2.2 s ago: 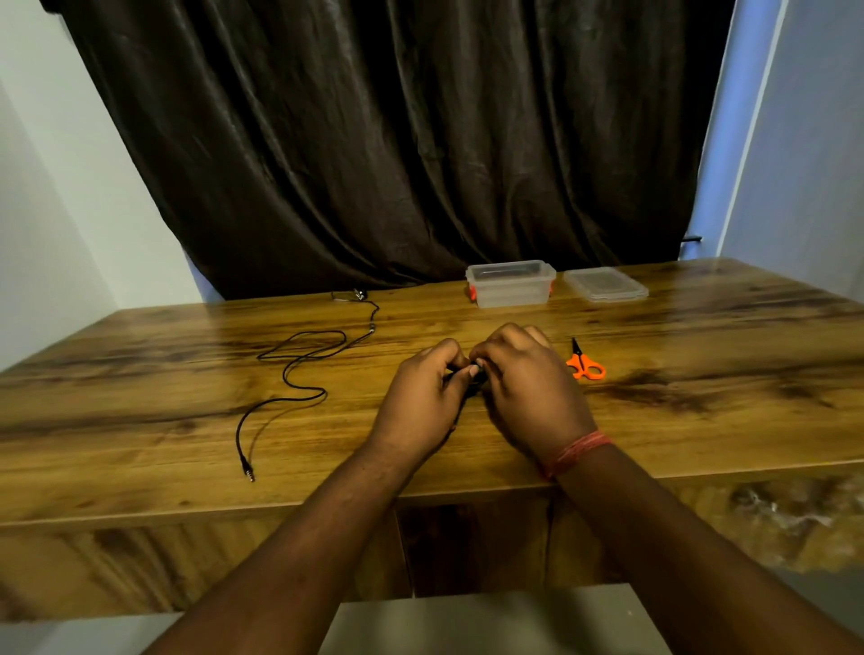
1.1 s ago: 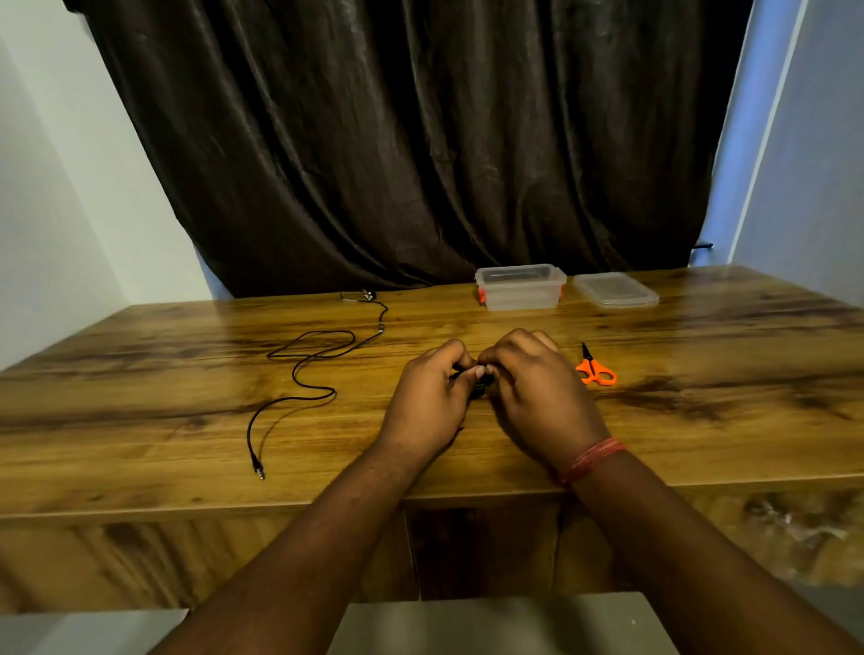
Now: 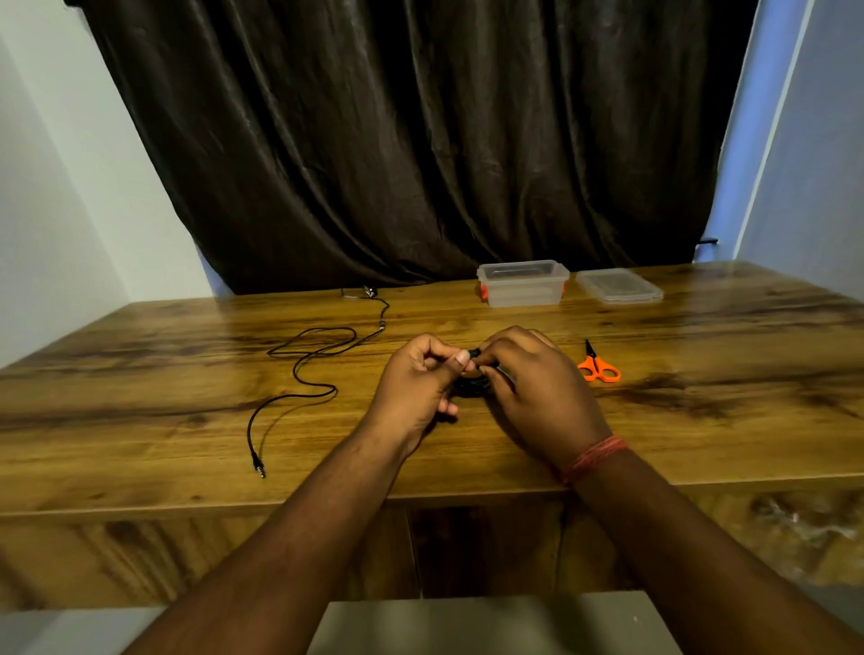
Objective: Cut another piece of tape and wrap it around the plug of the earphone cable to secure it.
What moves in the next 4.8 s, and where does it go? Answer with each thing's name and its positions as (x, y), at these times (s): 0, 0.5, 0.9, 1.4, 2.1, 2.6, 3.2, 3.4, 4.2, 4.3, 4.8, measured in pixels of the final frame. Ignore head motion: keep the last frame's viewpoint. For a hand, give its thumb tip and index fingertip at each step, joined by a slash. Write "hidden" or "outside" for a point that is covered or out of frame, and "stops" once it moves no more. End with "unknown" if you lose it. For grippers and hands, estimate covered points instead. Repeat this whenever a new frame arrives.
black earphone cable bundle: (471, 381) (467, 383) (462, 378) (487, 370) (488, 374) (491, 386) (498, 397) (503, 399) (491, 395) (491, 396) (475, 393)
left hand: (464, 356)/(461, 360) (472, 351)/(459, 362) (462, 347)/(453, 357) (476, 349)/(463, 357) (478, 355)/(465, 360) (488, 360)/(481, 365) (496, 374)/(490, 377) (499, 375)/(493, 379) (485, 367)/(485, 372) (484, 368)/(483, 371) (472, 362)/(474, 365)
right hand: (486, 371)/(480, 366) (482, 375)/(478, 367) (473, 381)/(472, 372) (486, 366)/(478, 334) (478, 374)/(483, 345) (484, 369)/(486, 341) (499, 365)/(489, 349) (501, 371)/(491, 346) (485, 372)/(486, 332) (485, 373)/(484, 332) (476, 372)/(472, 359)

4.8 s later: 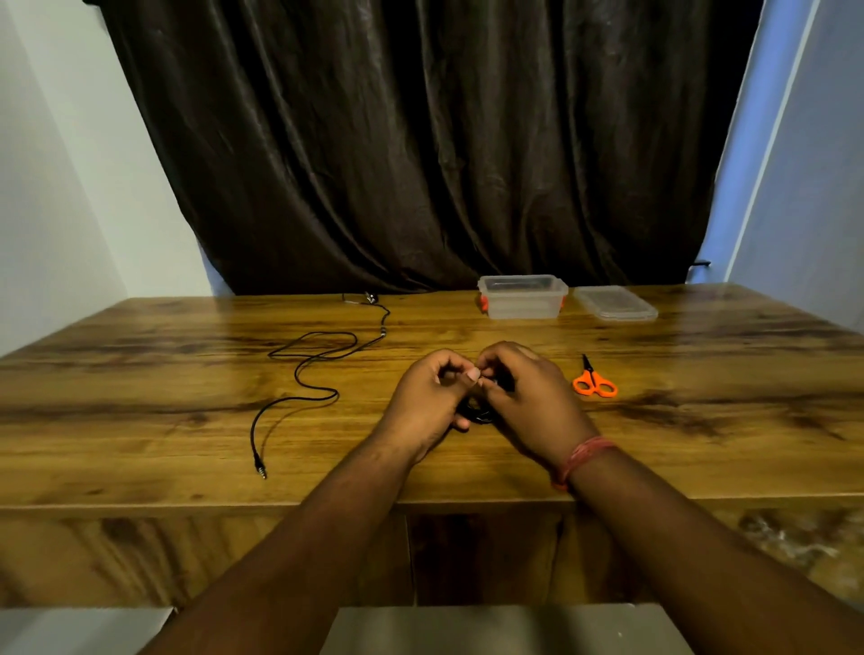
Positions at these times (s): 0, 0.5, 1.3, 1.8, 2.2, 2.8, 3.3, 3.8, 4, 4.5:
black earphone cable bundle: (477, 402) (459, 373) (460, 379) (456, 385) (460, 382) (468, 380) (473, 388) stops
left hand: (475, 372)/(477, 375) (447, 359)/(445, 354) (447, 356)/(451, 354) (454, 351)/(457, 360) (455, 354)/(460, 357) (459, 354)/(459, 357) (469, 357)/(474, 360) (475, 362)/(473, 363) stops
right hand: (479, 382)/(475, 369) (473, 362)/(470, 354) (470, 363)/(469, 356) (460, 365)/(458, 353) (456, 365)/(460, 346) (467, 355)/(468, 341) (476, 359)/(472, 341) (485, 347)/(479, 336) (490, 342)/(481, 333) (479, 361)/(475, 339)

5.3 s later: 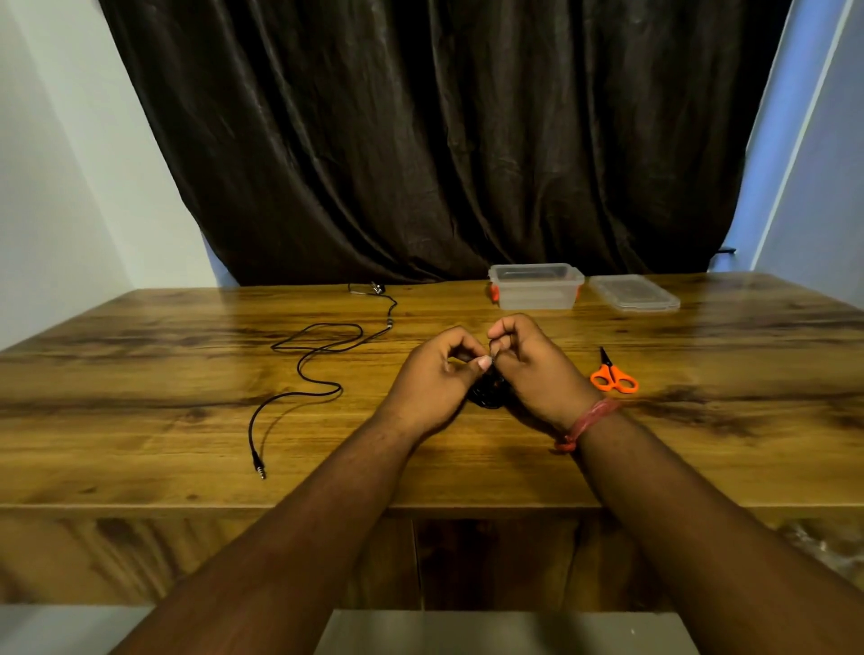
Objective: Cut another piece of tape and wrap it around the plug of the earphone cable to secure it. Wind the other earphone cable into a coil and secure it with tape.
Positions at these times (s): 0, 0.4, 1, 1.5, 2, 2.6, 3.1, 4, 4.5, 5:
black earphone cable bundle: (489, 389) (477, 393) (467, 395) (466, 392) (468, 380) (466, 377) (457, 383) stops
black earphone cable with metal plug: (320, 350) (320, 350) (320, 350) (320, 350) (320, 350) (320, 350) (320, 350) (315, 353) (337, 334) (364, 346)
left hand: (486, 360)/(487, 360) (484, 362)/(479, 360) (468, 365)/(471, 363) (470, 358)/(467, 354) (456, 359)/(460, 359) (439, 351)/(452, 350) (429, 345)/(450, 329) (293, 410)/(308, 444) (334, 335)/(357, 319) (310, 328)/(328, 310)
right hand: (489, 348)/(482, 336) (475, 358)/(473, 327) (478, 366)/(473, 312) (478, 361)/(474, 312) (486, 356)/(477, 353) (491, 370)/(473, 364) (504, 349)/(487, 328) (317, 401)/(309, 409) (373, 370)/(357, 364) (362, 386)/(369, 395)

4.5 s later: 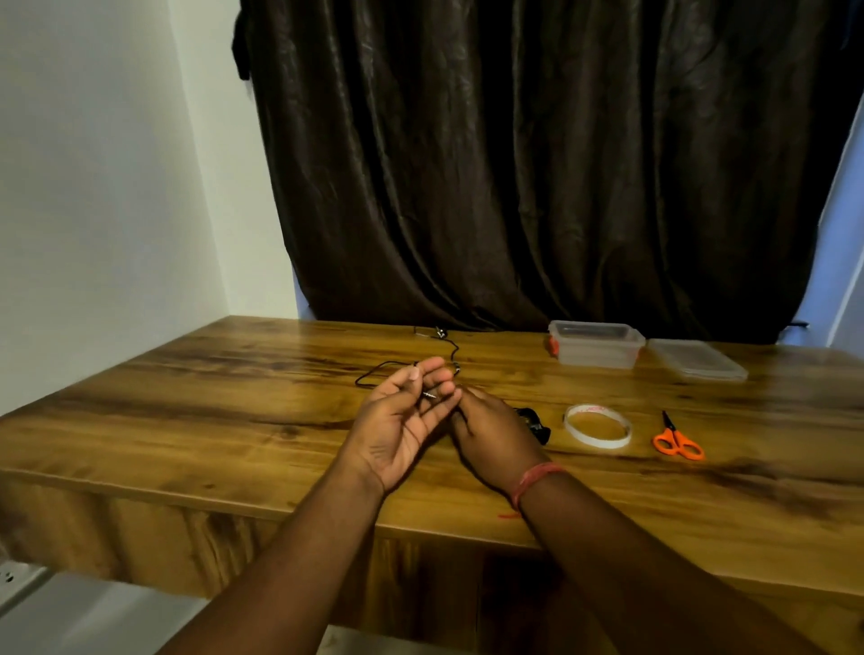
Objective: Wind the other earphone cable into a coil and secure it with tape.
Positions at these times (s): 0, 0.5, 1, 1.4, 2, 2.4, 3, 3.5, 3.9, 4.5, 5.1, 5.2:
black earphone cable with metal plug: (416, 373) (440, 386) (464, 398) (455, 406) (419, 399) (458, 418) (423, 395) (435, 396) (453, 426) (411, 397) (450, 423) (447, 422)
left hand: (423, 375)/(444, 363) (401, 367)/(416, 352) (465, 398)/(476, 417) (453, 411)/(484, 400) (416, 383)/(430, 367) (458, 413)/(477, 423) (424, 388)/(443, 368) (434, 389)/(450, 377) (452, 415)/(476, 423) (405, 384)/(417, 369) (451, 414)/(474, 419) (449, 414)/(470, 418)
right hand: (450, 409)/(435, 402) (442, 422)/(448, 431) (479, 393)/(471, 396) (478, 412)/(454, 404) (429, 433)/(440, 444) (469, 392)/(466, 401) (442, 421)/(431, 425) (451, 402)/(447, 409) (475, 388)/(469, 395) (435, 435)/(441, 443) (471, 390)/(464, 399) (470, 393)/(460, 404)

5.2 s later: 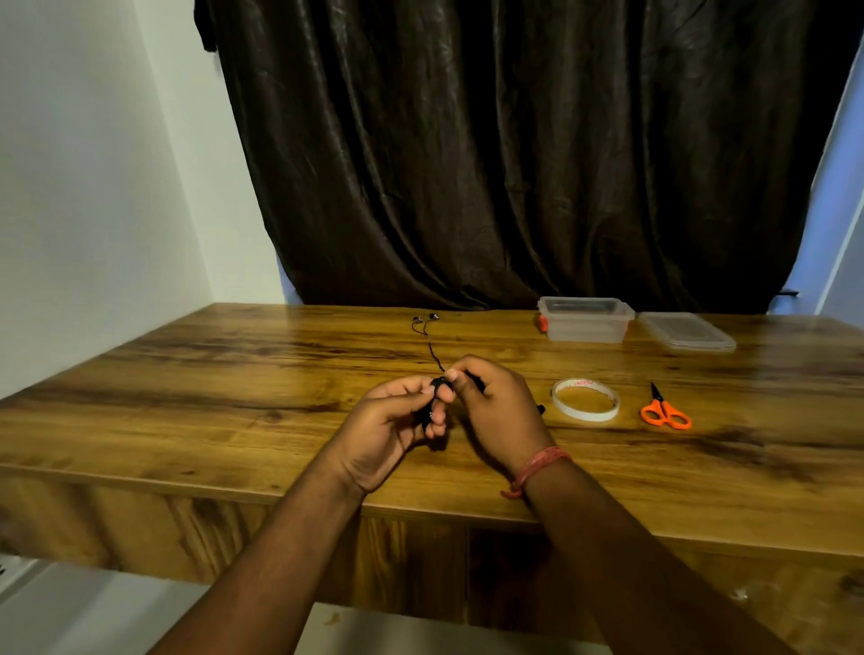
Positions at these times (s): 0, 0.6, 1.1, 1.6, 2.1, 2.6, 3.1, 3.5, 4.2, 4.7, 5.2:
black earphone cable with metal plug: (431, 401) (402, 380) (426, 413) (391, 377) (429, 412) (399, 379) (400, 382) (426, 413) (428, 411) (434, 413) (435, 416)
left hand: (430, 392)/(451, 396) (391, 362)/(410, 353) (430, 393)/(450, 408) (375, 358)/(397, 344) (432, 389)/(455, 402) (391, 362)/(415, 356) (396, 361)/(413, 355) (431, 388)/(447, 403) (425, 381)/(429, 400) (425, 381)/(430, 399) (429, 388)/(439, 399)
right hand: (452, 370)/(443, 382) (416, 410)/(419, 414) (451, 374)/(441, 376) (408, 416)/(416, 426) (445, 374)/(443, 381) (426, 399)/(426, 412) (417, 407)/(415, 406) (441, 384)/(442, 385) (444, 375)/(436, 380) (465, 365)/(453, 355) (441, 395)/(426, 379)

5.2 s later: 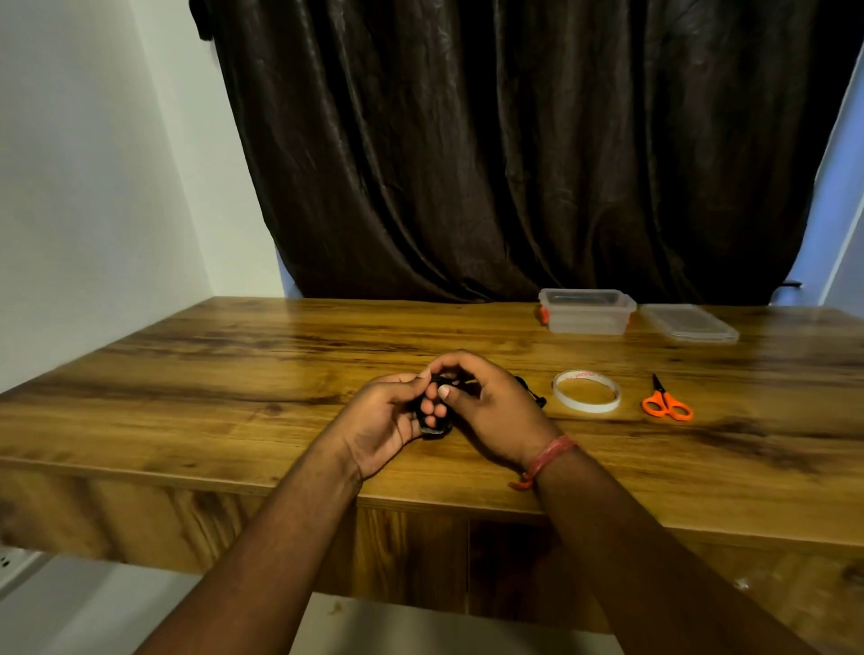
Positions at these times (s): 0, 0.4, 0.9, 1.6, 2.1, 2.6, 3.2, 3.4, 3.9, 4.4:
black earphone cable with metal plug: (436, 408) (438, 400) (437, 401) (449, 402) (453, 404) (446, 394) (439, 380) (440, 383) (451, 377) (453, 383)
white tape roll: (587, 392) (587, 392) (587, 392) (587, 392) (587, 392) (587, 392) (575, 386) (530, 378) (482, 398) (484, 401)
left hand: (430, 380)/(439, 390) (429, 368)/(427, 377) (431, 377)/(433, 378) (444, 384)/(441, 376) (434, 378)/(455, 386) (422, 368)/(440, 377) (450, 383)/(455, 384) (476, 393)/(464, 373) (476, 399)/(483, 402) (483, 397)/(470, 417)
right hand: (441, 387)/(426, 370) (451, 374)/(442, 370) (445, 378)/(440, 370) (452, 373)/(450, 373) (456, 371)/(454, 371) (490, 346)/(477, 337) (568, 389)/(567, 387) (527, 395)/(521, 388) (495, 400)/(483, 399) (491, 414)/(484, 402)

